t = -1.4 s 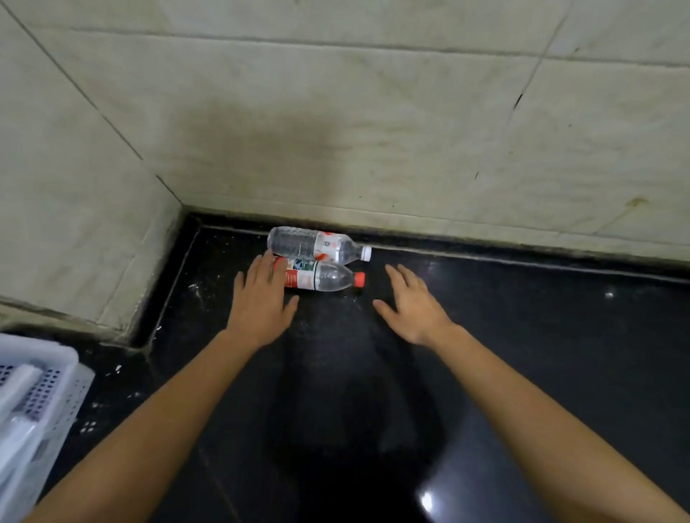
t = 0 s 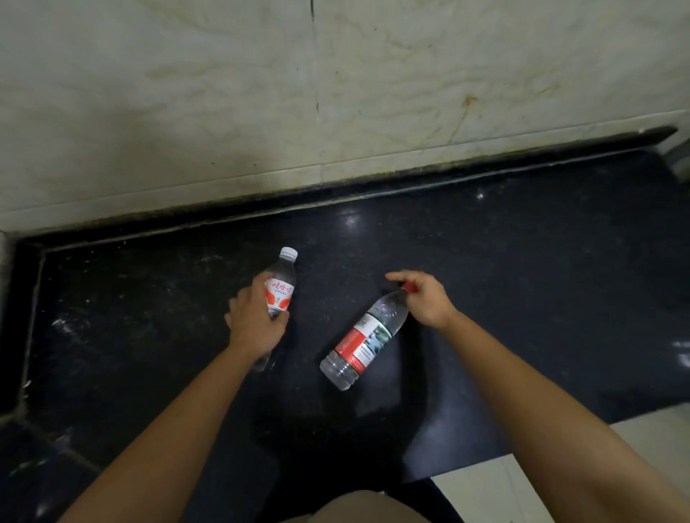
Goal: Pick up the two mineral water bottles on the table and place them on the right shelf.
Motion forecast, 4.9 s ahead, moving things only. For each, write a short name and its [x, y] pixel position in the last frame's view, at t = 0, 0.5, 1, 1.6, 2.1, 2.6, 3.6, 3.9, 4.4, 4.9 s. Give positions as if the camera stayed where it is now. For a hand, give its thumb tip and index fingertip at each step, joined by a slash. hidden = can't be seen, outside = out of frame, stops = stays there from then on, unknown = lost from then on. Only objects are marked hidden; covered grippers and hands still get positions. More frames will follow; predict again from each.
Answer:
white-capped water bottle: [273, 307] [268, 308] [312, 323] [377, 381] outside outside outside outside outside outside
red-capped water bottle: [368, 339] [389, 359] [428, 381] [487, 422] outside hidden outside outside outside outside
left hand: [285, 315]/[267, 276] [286, 314]/[256, 287] [332, 332]/[302, 297] [404, 362]/[393, 345] outside outside outside outside outside outside
right hand: [409, 298]/[389, 279] [392, 316]/[439, 302] [428, 327]/[438, 320] [486, 375]/[493, 362] outside outside outside outside outside outside

